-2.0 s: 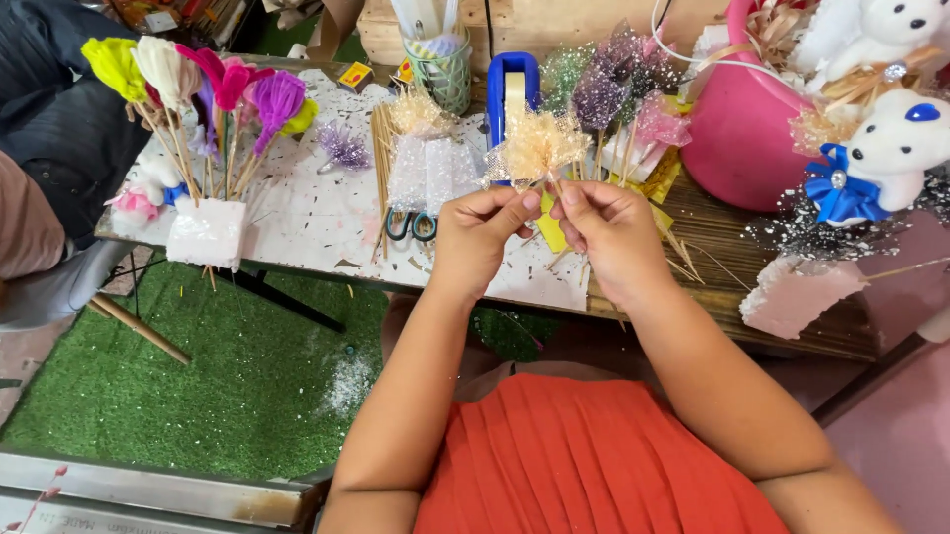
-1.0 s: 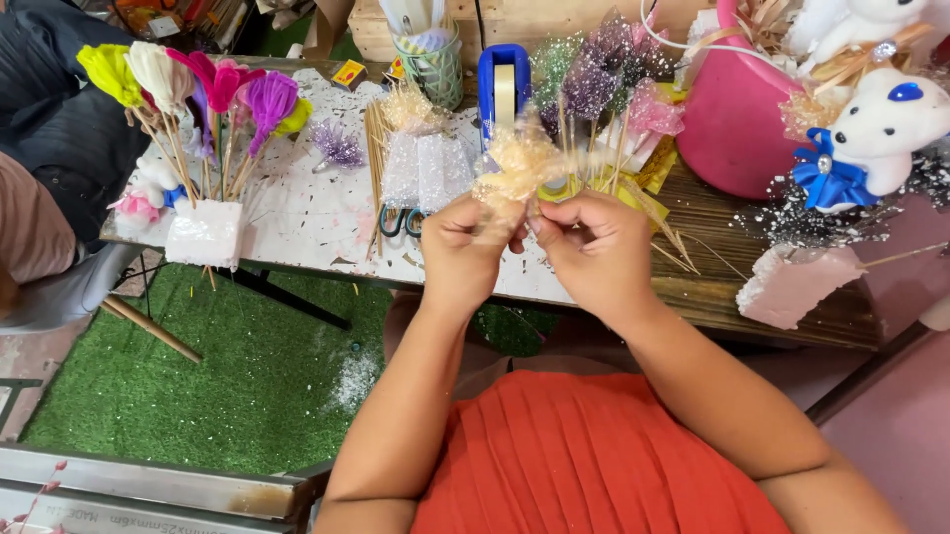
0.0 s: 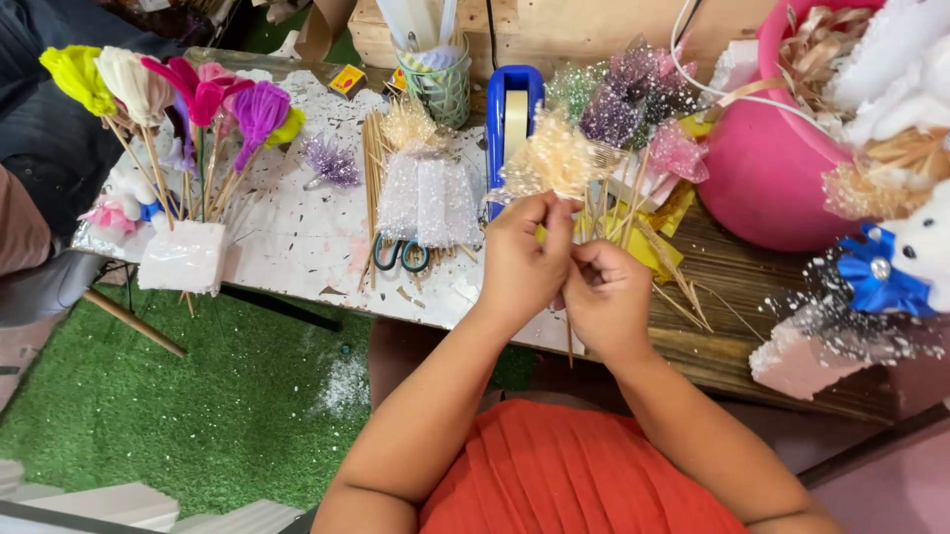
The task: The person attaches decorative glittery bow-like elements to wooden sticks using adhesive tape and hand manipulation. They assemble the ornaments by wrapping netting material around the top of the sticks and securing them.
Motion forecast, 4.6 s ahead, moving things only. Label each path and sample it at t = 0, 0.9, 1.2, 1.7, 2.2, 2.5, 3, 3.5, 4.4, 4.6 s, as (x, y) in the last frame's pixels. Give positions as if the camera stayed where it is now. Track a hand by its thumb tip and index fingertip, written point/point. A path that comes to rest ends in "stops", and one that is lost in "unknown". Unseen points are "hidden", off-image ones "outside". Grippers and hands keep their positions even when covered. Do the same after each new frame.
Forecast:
peach glitter net flower on a stick: (555, 159) (638, 63) stops
peach glitter net flower on a stick: (410, 126) (410, 126) (410, 126) (410, 126) (410, 126) (410, 126) (410, 126) (410, 126) outside (596, 11)
white glitter net piece: (429, 200) (433, 195) (468, 155) (547, 217) (427, 178) (348, 133) (559, 238) (587, 237) (585, 275) (606, 321)
white glitter net piece: hidden hidden hidden hidden (525, 231) (497, 255) stops
left hand: (567, 201)/(573, 216) (401, 186)/(369, 150) (464, 207)/(460, 192) (532, 270)/(522, 263) (353, 179)/(351, 173) (379, 195)/(389, 187) (526, 217)/(523, 218) (390, 225)/(385, 227) (456, 179)/(461, 161) (561, 178)/(569, 164)
right hand: (560, 253)/(558, 260) (604, 145)/(630, 115) (539, 207)/(486, 210) (625, 203)/(545, 192) (567, 204)/(514, 217) (549, 225)/(593, 174) (612, 255)/(525, 234) (599, 250)/(582, 256) (577, 288)/(563, 274) (595, 317)/(593, 318)

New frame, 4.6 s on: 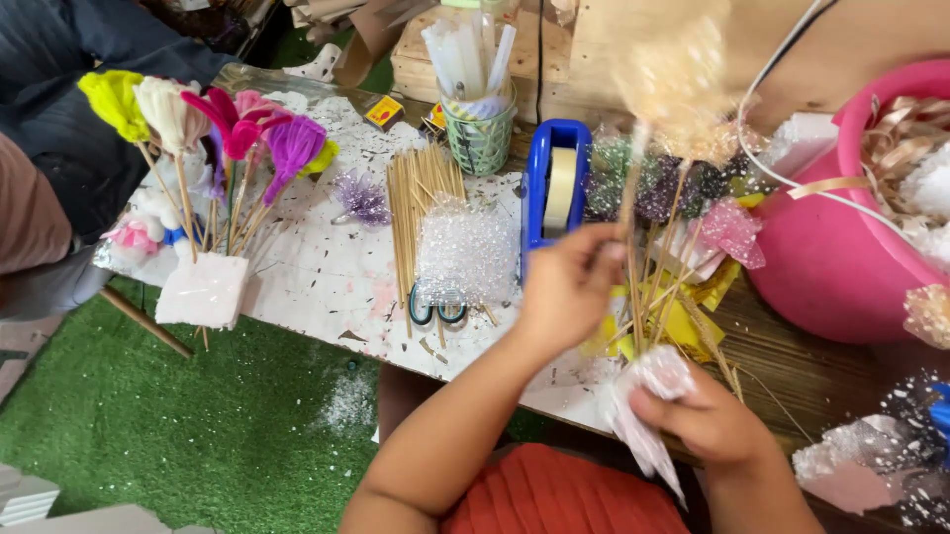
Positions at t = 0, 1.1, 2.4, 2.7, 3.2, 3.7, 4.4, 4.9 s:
peach glitter net flower on a stick: (671, 82) (622, 138) stops
purple glitter net flower: (362, 199) (478, 249) (575, 324) (586, 327) (640, 312) (654, 338) (614, 353) (602, 389)
wooden stick: hidden hidden (402, 197) (394, 199) (448, 284) (548, 411) (552, 435) (548, 375)
white glitter net piece: (647, 403) (599, 275) (535, 328) stops
left hand: (617, 254)/(626, 238) (510, 278)/(483, 269) (407, 242)/(404, 250) (396, 235)/(395, 247) (436, 307)/(450, 260) (435, 492)/(438, 468) (529, 504)/(536, 457) (576, 407)/(581, 332)
right hand: (636, 397)/(632, 397) (620, 314)/(717, 253) (553, 348)/(559, 322) (562, 344)/(567, 320) (605, 328)/(613, 306) (606, 346)/(625, 332) (597, 356)/(597, 337) (591, 395)/(610, 412)

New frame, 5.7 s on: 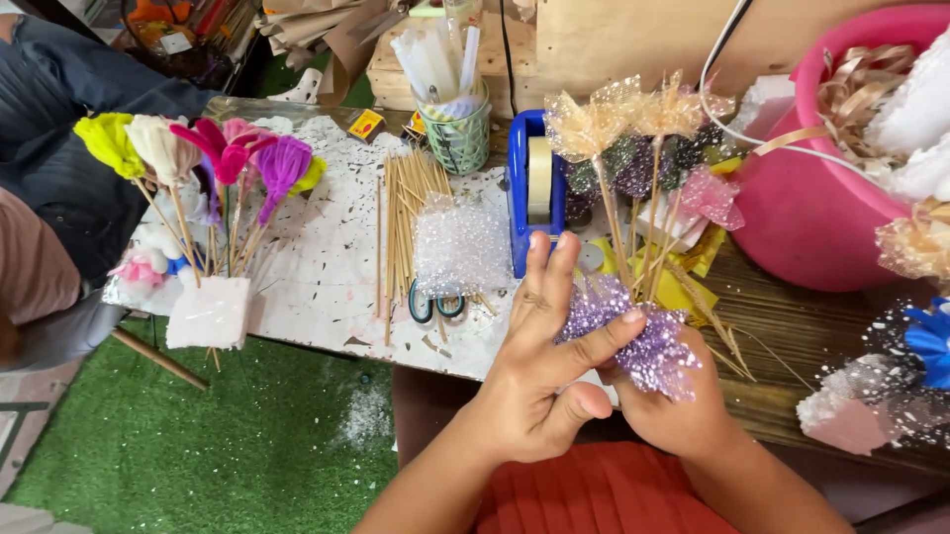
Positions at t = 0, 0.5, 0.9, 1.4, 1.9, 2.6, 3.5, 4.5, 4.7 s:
purple glitter net flower: (629, 334) (787, 146) (685, 86) stops
white glitter net piece: (519, 305) (519, 305) (519, 305) (525, 303) (502, 257) (566, 298) (553, 315) (551, 294) (558, 293)
left hand: (598, 404)/(634, 319) (633, 337)/(638, 352) (634, 325)/(628, 332) (512, 305)/(496, 287) (497, 287)/(486, 283) (549, 332)/(545, 299) (532, 305)/(519, 316) (534, 300)/(528, 305) (532, 296)/(530, 303)
right hand: (602, 350)/(604, 326) (731, 285)/(744, 218) (624, 270)/(644, 230) (562, 296)/(560, 282) (540, 333)/(537, 322) (618, 280)/(580, 283) (667, 279)/(556, 273) (603, 379)/(545, 296) (566, 328)/(549, 289)

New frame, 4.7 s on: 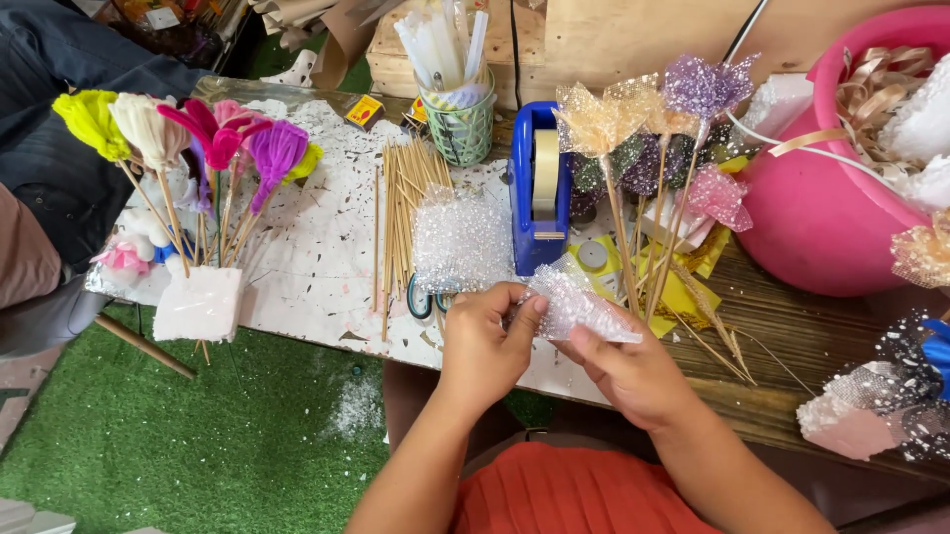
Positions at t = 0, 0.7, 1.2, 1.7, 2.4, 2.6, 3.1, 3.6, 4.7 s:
white glitter net piece: (579, 306) (591, 283) (592, 297) (560, 292) (578, 322) (568, 322) (566, 330) (588, 288) (613, 288)
left hand: (540, 300)/(538, 307) (578, 313)/(517, 260) (584, 336)/(544, 260) (558, 312)/(512, 257) (567, 334)/(533, 263) (552, 326)/(515, 243) (542, 356)/(548, 265) (387, 295)/(376, 295) (384, 299)/(404, 270)
right hand: (574, 333)/(556, 292) (618, 300)/(608, 275) (599, 303)/(587, 287) (560, 332)/(566, 316) (565, 343)/(580, 319) (571, 347)/(585, 332) (553, 354)/(572, 334) (585, 320)/(618, 309) (592, 321)/(622, 303)

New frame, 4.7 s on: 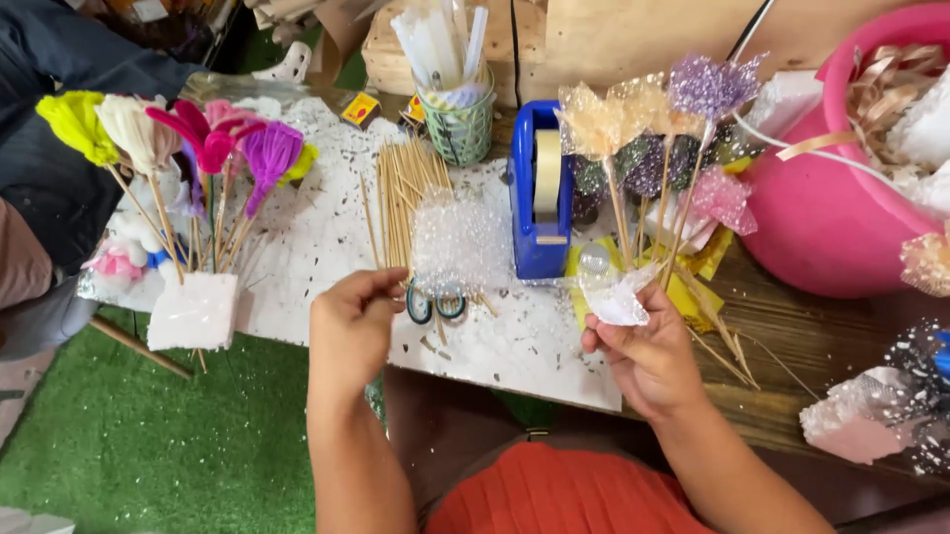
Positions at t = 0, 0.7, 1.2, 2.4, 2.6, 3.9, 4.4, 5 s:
white glitter net piece: (619, 294) (613, 286) (626, 285) (537, 350) (521, 332) (648, 280) (694, 240) (660, 300)
white glitter net piece: (531, 326) (531, 326) (531, 326) hidden hidden (556, 302) (577, 357) (557, 356)
wooden stick: hidden (438, 359) (576, 339) (608, 371) hidden hidden (690, 363) (631, 391)
left hand: (385, 305)/(405, 276) (446, 367)/(426, 344) (555, 368)/(560, 357) (567, 371)/(549, 366) (552, 349)/(550, 355) (551, 311)/(540, 268) (553, 300)/(554, 302) (541, 331)/(542, 327)
right hand: (598, 326)/(628, 308) (596, 327)/(618, 295) (607, 321)/(606, 309) (579, 355)/(609, 368) (566, 347)/(570, 333) (649, 315)/(651, 310) (682, 288)/(688, 290) (643, 346)/(640, 338)

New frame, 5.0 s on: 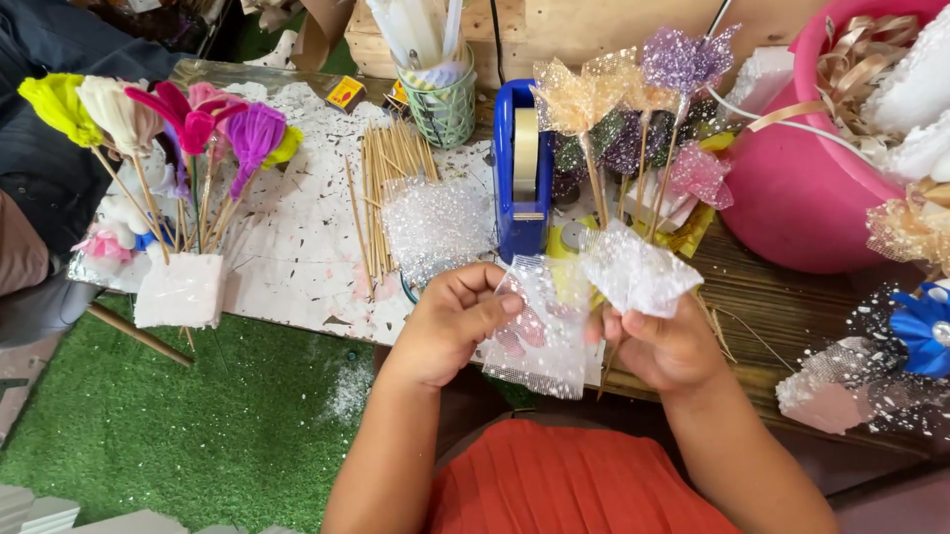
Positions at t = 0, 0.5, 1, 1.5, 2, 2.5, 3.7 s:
white glitter net piece: (638, 270) (655, 296) (745, 242) (601, 311) (612, 264) (668, 210) (653, 245)
white glitter net piece: (537, 326) (566, 345) (551, 332) (553, 344) (557, 327) (561, 291) (598, 241)
wooden stick: (610, 360) (646, 346) (690, 329) (671, 328) (656, 327) (643, 327) (605, 387)
left hand: (521, 302)/(522, 298) (532, 347)/(540, 326) (484, 344)/(521, 335) (525, 316)/(532, 314) (541, 299)/(539, 292) (545, 296)/(549, 291) (612, 320)/(621, 290)
right hand: (622, 316)/(619, 308) (637, 342)/(633, 342) (711, 296)/(724, 234) (629, 347)/(622, 345) (629, 307)/(626, 302) (658, 260)/(655, 253) (626, 288)/(634, 286)

